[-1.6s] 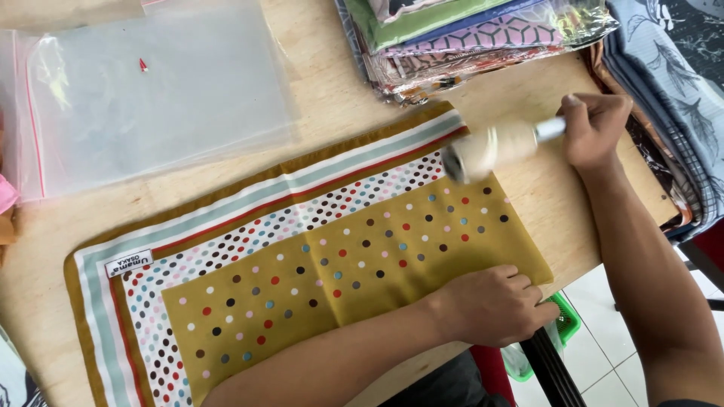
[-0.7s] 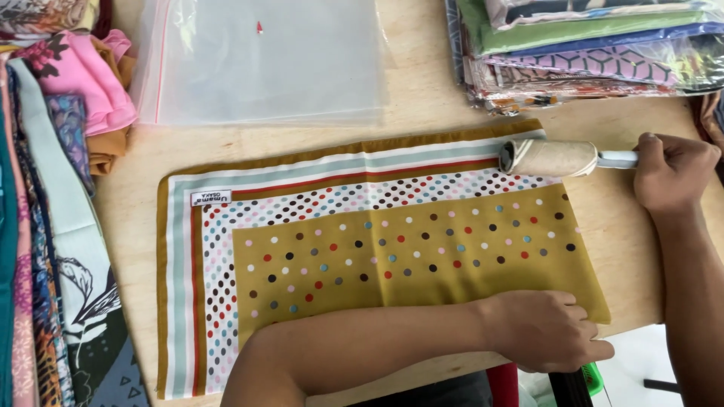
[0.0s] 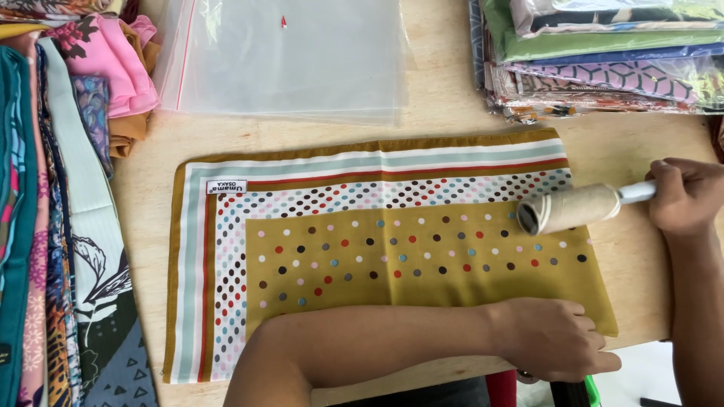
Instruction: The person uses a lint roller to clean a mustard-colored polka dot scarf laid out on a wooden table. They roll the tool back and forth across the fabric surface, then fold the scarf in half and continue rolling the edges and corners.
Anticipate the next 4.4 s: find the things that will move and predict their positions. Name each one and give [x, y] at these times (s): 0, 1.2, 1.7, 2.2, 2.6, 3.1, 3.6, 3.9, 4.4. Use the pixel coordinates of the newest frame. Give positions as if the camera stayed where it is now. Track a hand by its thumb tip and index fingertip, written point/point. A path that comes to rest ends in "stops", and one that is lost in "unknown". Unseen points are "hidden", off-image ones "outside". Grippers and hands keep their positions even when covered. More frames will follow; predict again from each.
lint roller: [585, 206] [575, 203] [578, 170] [581, 141] [578, 144] [564, 169] [565, 166] [564, 170] [566, 184]
left hand: [589, 353]/[579, 360] [599, 366]/[594, 365] unknown

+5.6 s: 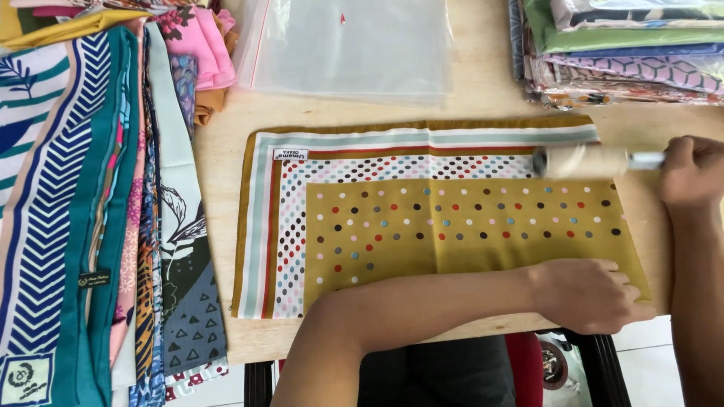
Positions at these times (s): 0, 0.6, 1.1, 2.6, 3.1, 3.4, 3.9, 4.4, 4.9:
lint roller: [596, 162] [600, 183] [595, 149] [594, 146] [600, 176] [594, 166] stops
left hand: [621, 312]/[622, 314] [626, 318]/[622, 315] [624, 314]/[626, 313] [620, 314]/[618, 315] [625, 320]/[608, 313] [624, 317]/[598, 312] [620, 318]/[596, 312] [622, 314]/[620, 313] [626, 314]/[627, 313]
right hand: [680, 140]/[684, 172] [675, 144]/[681, 177] [683, 134]/[692, 167] [682, 135]/[687, 171] [671, 141]/[666, 171] [665, 138]/[672, 176] [672, 136]/[683, 173] [670, 138]/[684, 176] [679, 140]/[694, 172]

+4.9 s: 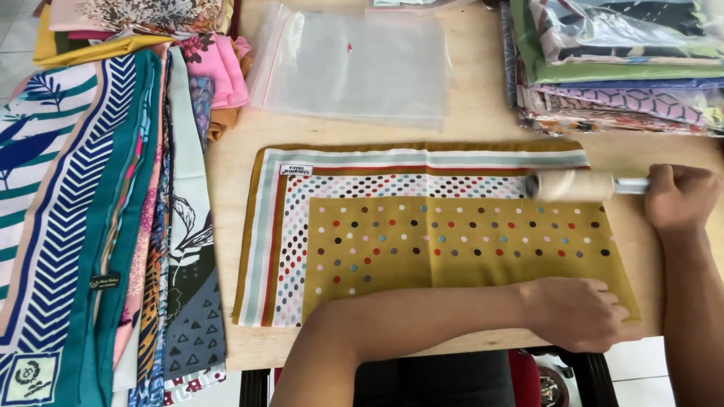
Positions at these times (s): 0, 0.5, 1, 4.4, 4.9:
lint roller: [584, 185] [584, 174] [591, 208] [446, 160] [337, 195]
left hand: [615, 334]/[616, 332] [616, 335]/[615, 333] [614, 333]/[613, 332] [502, 315]/[479, 318] [507, 306]/[492, 303]
right hand: [662, 168]/[677, 198] [659, 166]/[674, 195] [653, 172]/[660, 203] [515, 137]/[504, 153] [378, 192]/[390, 173]

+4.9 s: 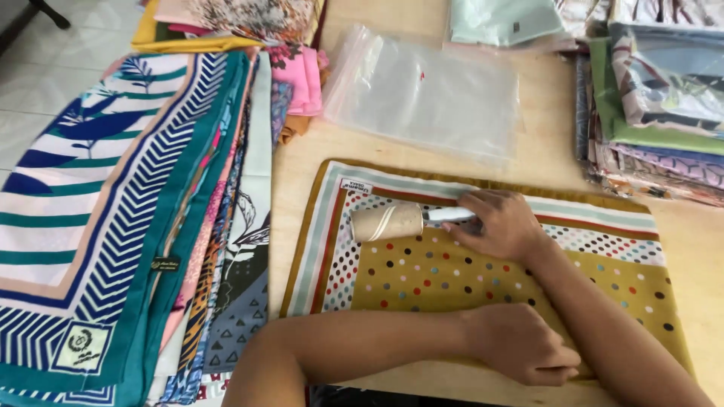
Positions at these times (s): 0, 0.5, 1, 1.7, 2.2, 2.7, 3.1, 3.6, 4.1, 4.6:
lint roller: [399, 220] [397, 230] [395, 209] [399, 220] [399, 225] [396, 231] [395, 233] [400, 216] [404, 197] [400, 217]
right hand: [444, 225]/[457, 208] [448, 226]/[464, 217] [446, 224]/[462, 207] [444, 224]/[464, 211] [442, 235]/[464, 221] [439, 240]/[466, 232] [451, 224]/[470, 233] [467, 205]/[479, 230] [473, 201]/[482, 229] [470, 203]/[487, 234]

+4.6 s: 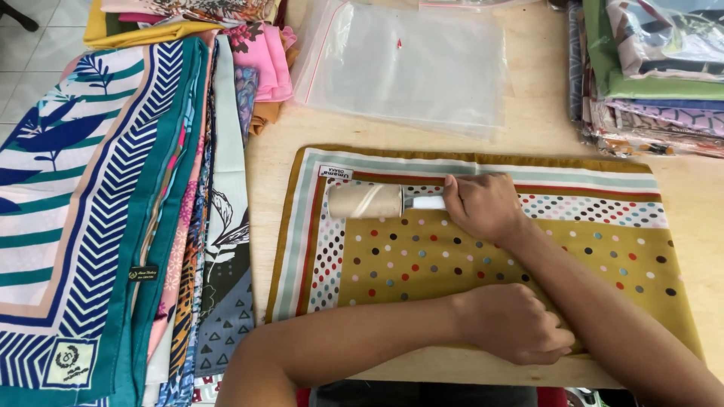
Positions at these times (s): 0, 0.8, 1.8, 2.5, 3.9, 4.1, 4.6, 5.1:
lint roller: [378, 201] [381, 172] [378, 172] [382, 176] [377, 209] [376, 180] [386, 192] [384, 220]
right hand: [450, 180]/[471, 211] [452, 175]/[472, 207] [453, 175]/[468, 203] [458, 171]/[472, 201] [453, 180]/[469, 204] [456, 173]/[470, 202] [465, 171]/[473, 201] [457, 178]/[469, 201]

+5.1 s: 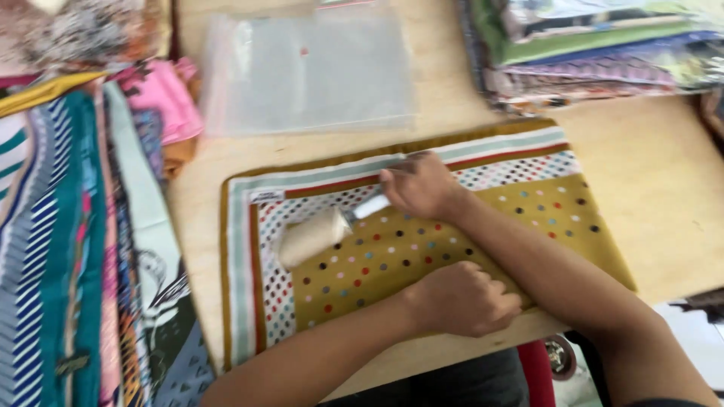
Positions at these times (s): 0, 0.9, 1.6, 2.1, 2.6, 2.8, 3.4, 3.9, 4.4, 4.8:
lint roller: [324, 232] [319, 238] [321, 239] [310, 191] [272, 205] [273, 175] [279, 220] [276, 212] [272, 209] [274, 218]
right hand: [381, 174]/[401, 192] [381, 179]/[399, 196] [377, 178]/[387, 198] [379, 165]/[395, 196] [335, 160]/[361, 191] [342, 147]/[357, 179] [335, 155]/[351, 185] [334, 160]/[358, 187] [329, 161]/[354, 181] [331, 171]/[351, 182]

